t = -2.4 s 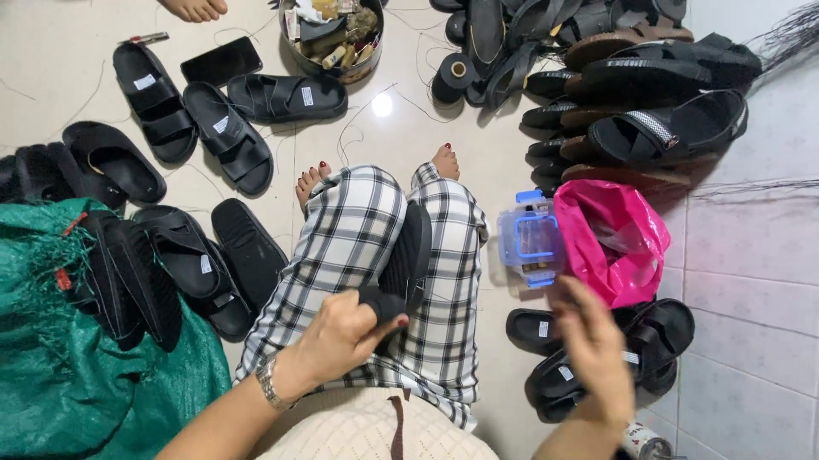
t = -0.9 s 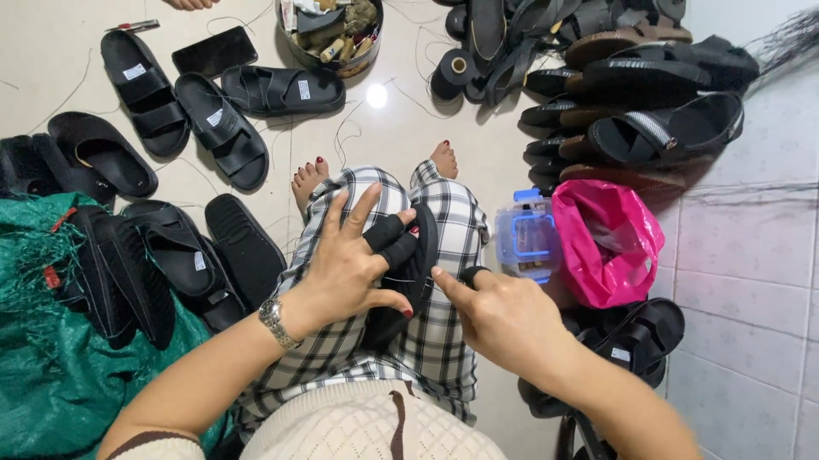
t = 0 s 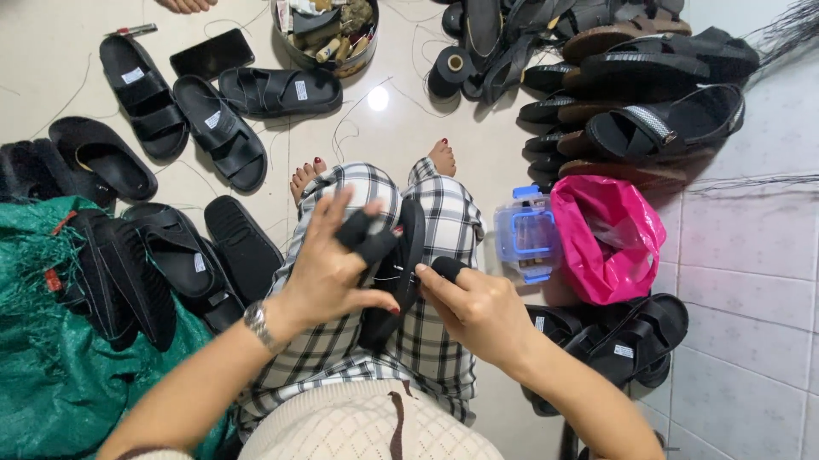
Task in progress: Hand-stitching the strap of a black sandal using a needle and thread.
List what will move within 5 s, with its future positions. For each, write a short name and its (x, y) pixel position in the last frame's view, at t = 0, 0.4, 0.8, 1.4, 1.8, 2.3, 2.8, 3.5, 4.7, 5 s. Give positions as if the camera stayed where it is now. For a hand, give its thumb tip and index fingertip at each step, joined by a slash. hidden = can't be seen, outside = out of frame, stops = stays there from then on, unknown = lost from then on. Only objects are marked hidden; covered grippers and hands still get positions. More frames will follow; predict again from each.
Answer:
wooden-handled stitching awl: (422, 282) (427, 289) (450, 292) (485, 296) (426, 302) (503, 283) (474, 282) (479, 249) (449, 275) (447, 274)
left hand: (399, 305)/(395, 241) (374, 309)/(388, 301) (409, 309)/(368, 315) (402, 306)/(389, 251) (388, 297)/(382, 270) (344, 273)/(331, 253) (393, 309)/(385, 278) (364, 338)/(350, 351) (387, 302)/(363, 319) (387, 307)/(361, 323)
right hand: (434, 288)/(422, 273) (433, 292)/(437, 287) (490, 318)/(442, 283) (448, 316)/(444, 317) (439, 304)/(437, 297) (490, 284)/(487, 247) (477, 267)/(469, 276) (458, 239)/(463, 246) (423, 259)/(422, 272) (421, 258)/(419, 271)

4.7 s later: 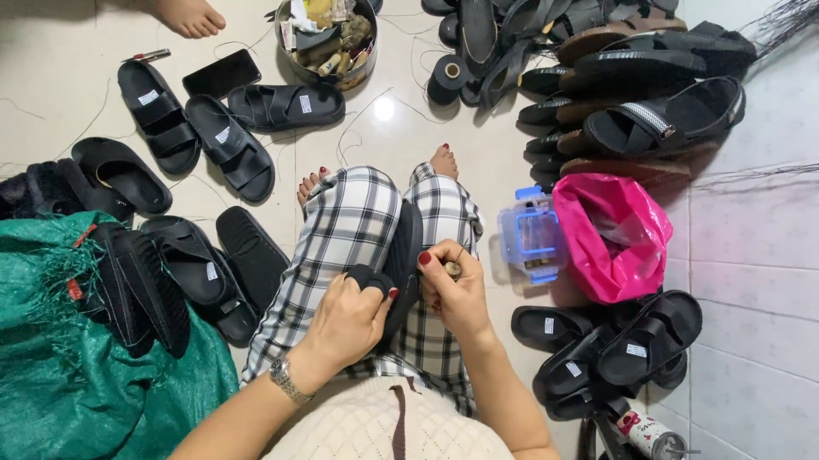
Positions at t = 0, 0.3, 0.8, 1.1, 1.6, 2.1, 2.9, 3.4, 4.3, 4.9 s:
wooden-handled stitching awl: (450, 268) (448, 267) hidden hidden hidden (425, 287) (423, 282) (488, 311) (465, 305) (420, 293)
left hand: (391, 297)/(369, 314) (392, 303)/(367, 319) (299, 276)/(283, 294) (352, 278)/(319, 246) (404, 310)/(405, 224) (401, 309)/(408, 232) (386, 292)/(387, 281) (397, 302)/(365, 252) (410, 301)/(397, 259) (375, 286)/(365, 294)
right hand: (425, 254)/(424, 266) (422, 252)/(421, 265) (488, 272)/(497, 234) (461, 302)/(430, 276) (472, 311)/(429, 273) (441, 289)/(419, 279) (433, 288)/(432, 285) (506, 334)/(479, 295) (434, 318)/(438, 320) (448, 279)/(443, 257)

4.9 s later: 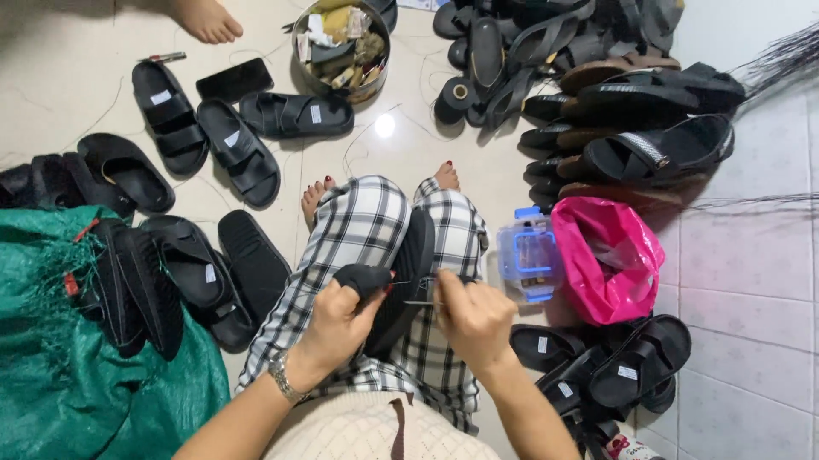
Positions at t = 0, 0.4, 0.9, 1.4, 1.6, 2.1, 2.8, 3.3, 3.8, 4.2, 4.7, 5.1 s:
wooden-handled stitching awl: (429, 303) (597, 346) (459, 333) (444, 319) (459, 316) hidden hidden hidden hidden (495, 314) stops
red thread snips: hidden hidden (475, 278) (475, 278) (475, 278) (475, 278) (475, 278) (472, 277) (476, 278) (485, 276) (482, 280) (431, 281)
left hand: (384, 294)/(374, 301) (261, 260)/(250, 271) (401, 306)/(401, 286) (388, 327)/(361, 352) (360, 330)/(342, 345) (323, 223)/(314, 199) (366, 211)/(351, 182) (368, 208)/(354, 180) (287, 153)/(259, 111) (404, 246)/(398, 207) (464, 347)/(428, 347) (477, 357)/(461, 347)
right hand: (456, 291)/(453, 269) (574, 317)/(575, 296) (437, 325)/(434, 336) (429, 306)/(429, 319) (458, 307)/(457, 311) (474, 309)/(468, 304) (472, 311)/(468, 298) (464, 291)/(465, 294) (476, 283)/(482, 281) (483, 281)/(487, 279) (490, 283)/(485, 260) (433, 288)/(437, 272)

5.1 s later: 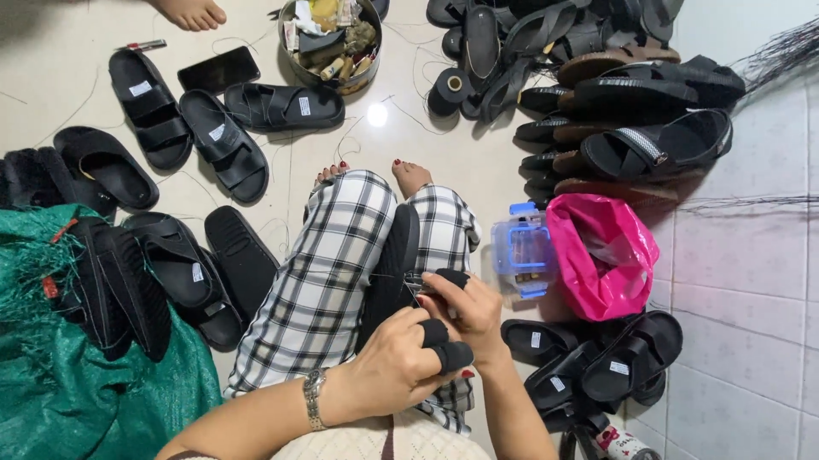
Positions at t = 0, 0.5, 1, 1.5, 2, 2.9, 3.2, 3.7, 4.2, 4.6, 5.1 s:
black slide sandal: (390, 272) (390, 272) (390, 272) (390, 272) (390, 280) (395, 264) (368, 251) (294, 285) (310, 322) (368, 229) (367, 246)
red thread snips: (420, 286) (416, 286) (418, 284) (474, 280) (406, 280) (496, 254) (487, 253) (475, 252) stops
left hand: (467, 371)/(451, 359) (468, 377)/(438, 368) (456, 378)/(426, 376) (325, 339)/(289, 352) (362, 300)/(351, 305) (392, 341)/(365, 330) (358, 313)/(331, 314) (245, 256)/(264, 257) (266, 286)/(303, 274) (378, 350)/(347, 314) (389, 346)/(346, 339)
right hand: (422, 296)/(426, 279) (426, 289)/(422, 276) (429, 289)/(423, 274) (469, 297)/(471, 272) (414, 284)/(418, 284) (492, 261)/(491, 242) (477, 280)/(487, 261) (469, 317)/(468, 306) (412, 388)/(414, 326) (380, 294)/(405, 255) (480, 283)/(480, 282)

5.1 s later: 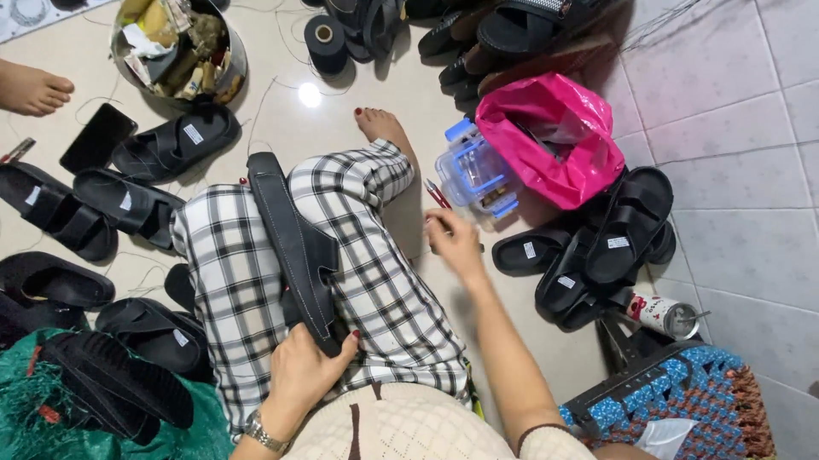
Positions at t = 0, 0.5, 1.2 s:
wooden-handled stitching awl: (479, 248) (457, 248) (432, 239)
right hand: (428, 235)/(428, 234) (454, 271)/(453, 260) (430, 254)/(431, 243)

